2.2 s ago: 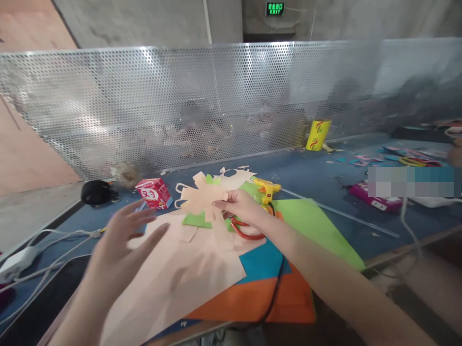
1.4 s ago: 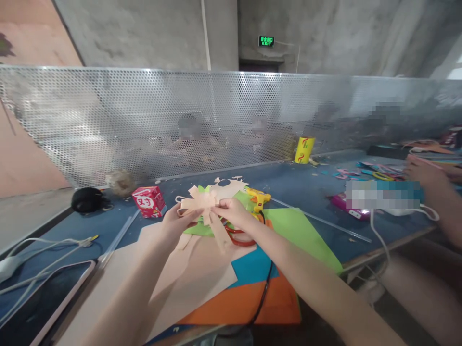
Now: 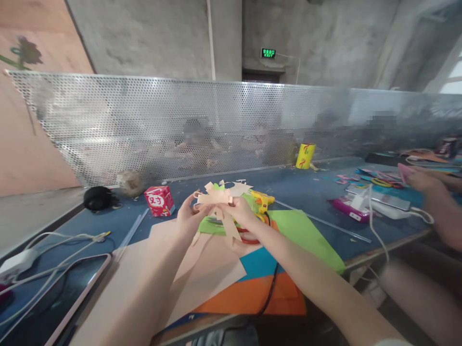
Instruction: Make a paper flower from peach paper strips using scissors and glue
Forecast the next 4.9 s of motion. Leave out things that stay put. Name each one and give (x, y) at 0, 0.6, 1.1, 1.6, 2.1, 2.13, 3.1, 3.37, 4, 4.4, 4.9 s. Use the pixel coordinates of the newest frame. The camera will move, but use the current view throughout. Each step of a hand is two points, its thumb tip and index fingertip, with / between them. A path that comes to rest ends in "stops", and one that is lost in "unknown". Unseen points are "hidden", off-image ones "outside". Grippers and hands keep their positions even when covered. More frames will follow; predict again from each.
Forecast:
peach paper flower: (216, 199) (218, 200) (217, 201) (212, 202) (217, 203) (217, 204) (213, 208) stops
left hand: (215, 205)/(202, 192) (213, 205)/(203, 196) (214, 206)/(203, 199) (205, 201)/(198, 196) (210, 205)/(204, 199) (210, 205)/(204, 199) (210, 217)/(206, 209) (203, 209)/(200, 211) (195, 206)/(194, 205) (193, 203)/(192, 205) (204, 210)/(196, 201)
right hand: (216, 204)/(218, 207) (217, 207)/(222, 212) (215, 210)/(213, 210) (213, 216)/(212, 222) (214, 214)/(212, 215) (215, 214)/(212, 215) (211, 218)/(211, 222) (212, 216)/(217, 224) (215, 212)/(220, 220) stops

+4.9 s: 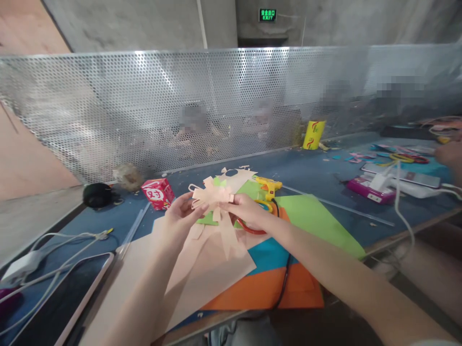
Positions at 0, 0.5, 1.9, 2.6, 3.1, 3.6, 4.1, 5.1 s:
peach paper flower: (214, 196) (214, 197) (217, 197) (216, 206) (221, 183) (219, 192) (217, 195) (208, 195)
peach paper strip: (195, 232) (195, 232) (195, 232) (195, 232) (198, 202) (214, 217) (212, 225) (206, 222)
left hand: (204, 202)/(196, 193) (201, 203)/(191, 195) (180, 221)/(175, 204) (183, 236)/(184, 229) (201, 215)/(195, 223) (215, 220)/(208, 233) (212, 217)/(211, 223) (209, 207)/(206, 208)
right hand: (217, 205)/(224, 214) (219, 205)/(225, 214) (221, 203)/(229, 209) (220, 213)/(224, 215) (224, 195)/(226, 196) (221, 201)/(224, 201) (220, 204)/(228, 202) (215, 206)/(227, 202)

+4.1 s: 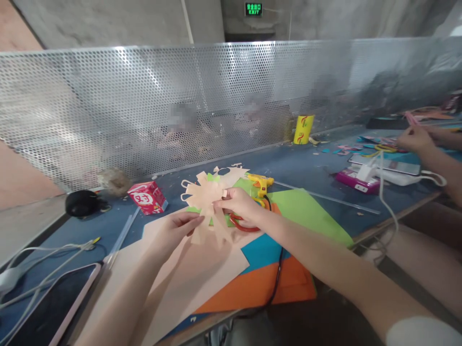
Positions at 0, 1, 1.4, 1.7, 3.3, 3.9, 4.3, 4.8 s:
peach paper flower: (206, 196) (198, 196) (197, 195) (197, 195) (210, 201) stops
peach paper strip: (201, 227) (194, 225) (188, 229) (189, 228) (175, 221) (189, 224) (179, 220) (167, 215)
red and yellow scissors: (242, 223) (242, 223) (242, 223) (242, 223) (242, 223) (235, 219) (241, 204) (220, 193)
left hand: (203, 218)/(203, 224) (199, 208)/(197, 210) (195, 206)/(195, 204) (194, 205)/(195, 204) (184, 208)/(177, 198) (203, 220)/(203, 220) unknown
right hand: (209, 205)/(219, 202) (204, 207)/(218, 202) (201, 206)/(215, 202) (200, 207)/(215, 203) (234, 189)/(238, 196) (238, 217)/(242, 213) (250, 204)/(253, 197) (226, 185)/(233, 195)

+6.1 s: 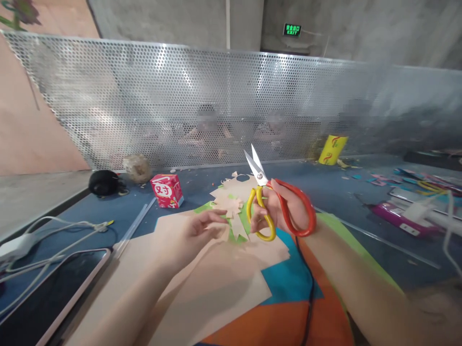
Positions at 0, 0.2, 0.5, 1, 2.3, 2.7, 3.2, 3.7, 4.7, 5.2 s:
peach paper strip: (217, 234) (220, 244) (227, 262) (242, 304) (209, 253) hidden hidden hidden hidden hidden
red and yellow scissors: (269, 194) (265, 195) (263, 198) (277, 185) (261, 193) (266, 192) (245, 230) (259, 201) (252, 209) (254, 199)
left hand: (221, 228)/(225, 224) (227, 240)/(236, 235) (239, 250)/(248, 247) (242, 289)/(257, 299) (238, 222)/(223, 234) (225, 222)/(217, 235) (214, 224)/(210, 228) (205, 209)/(205, 216) (247, 226)/(242, 225) (245, 212)/(242, 211)
right hand: (269, 180)/(262, 199) (265, 184)/(254, 201) (265, 187)/(253, 208) (282, 170)/(270, 189) (248, 205)/(258, 195) (258, 197)/(265, 190) (247, 236)/(243, 222) (256, 206)/(261, 198) (248, 214)/(255, 205) (247, 208)/(253, 197)

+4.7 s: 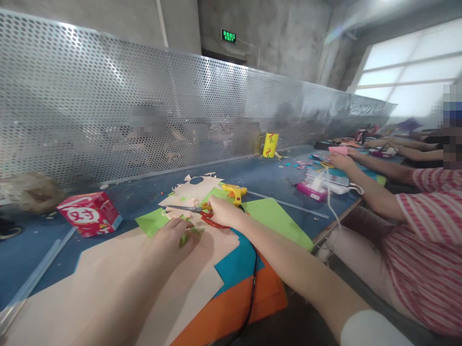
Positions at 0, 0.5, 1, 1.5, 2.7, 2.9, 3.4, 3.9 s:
peach paper strip: hidden hidden (168, 214) (149, 208) (151, 203) (137, 200) (98, 207) (89, 203)
red and yellow scissors: (205, 212) (204, 203) (209, 194) (229, 182) (241, 182) (206, 201) (193, 233) (191, 231)
left hand: (198, 231)/(195, 231) (193, 218)/(192, 218) (181, 212)/(178, 224) (150, 205)/(149, 210) (156, 207)/(152, 208) (145, 205)/(136, 207) (114, 201)/(105, 206) (104, 200)/(94, 207)
right hand: (201, 219)/(208, 208) (197, 213)/(202, 201) (197, 208)/(205, 195) (216, 183)/(225, 180) (217, 182)/(224, 180) (195, 213)/(207, 203) (180, 252)/(193, 237) (181, 246)/(194, 237)

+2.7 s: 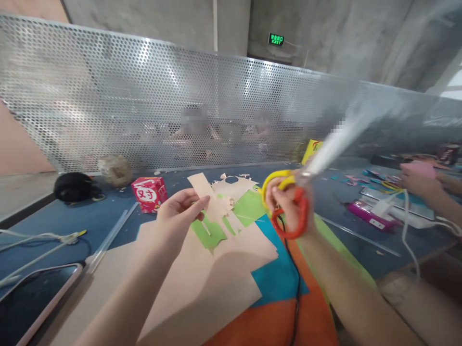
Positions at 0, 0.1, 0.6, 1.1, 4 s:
peach paper strip: (204, 193) (195, 188) (170, 189) (166, 184) (174, 185)
red and yellow scissors: (298, 187) (255, 201) (239, 231) (237, 228) (243, 233)
left hand: (209, 198)/(203, 198) (201, 194)/(193, 194) (182, 186)/(175, 188) (177, 183)/(169, 189) (190, 187)/(185, 201)
right hand: (270, 184)/(276, 183) (244, 211)/(255, 203) (226, 246)/(238, 234) (228, 241)/(239, 235) (230, 245)/(240, 236)

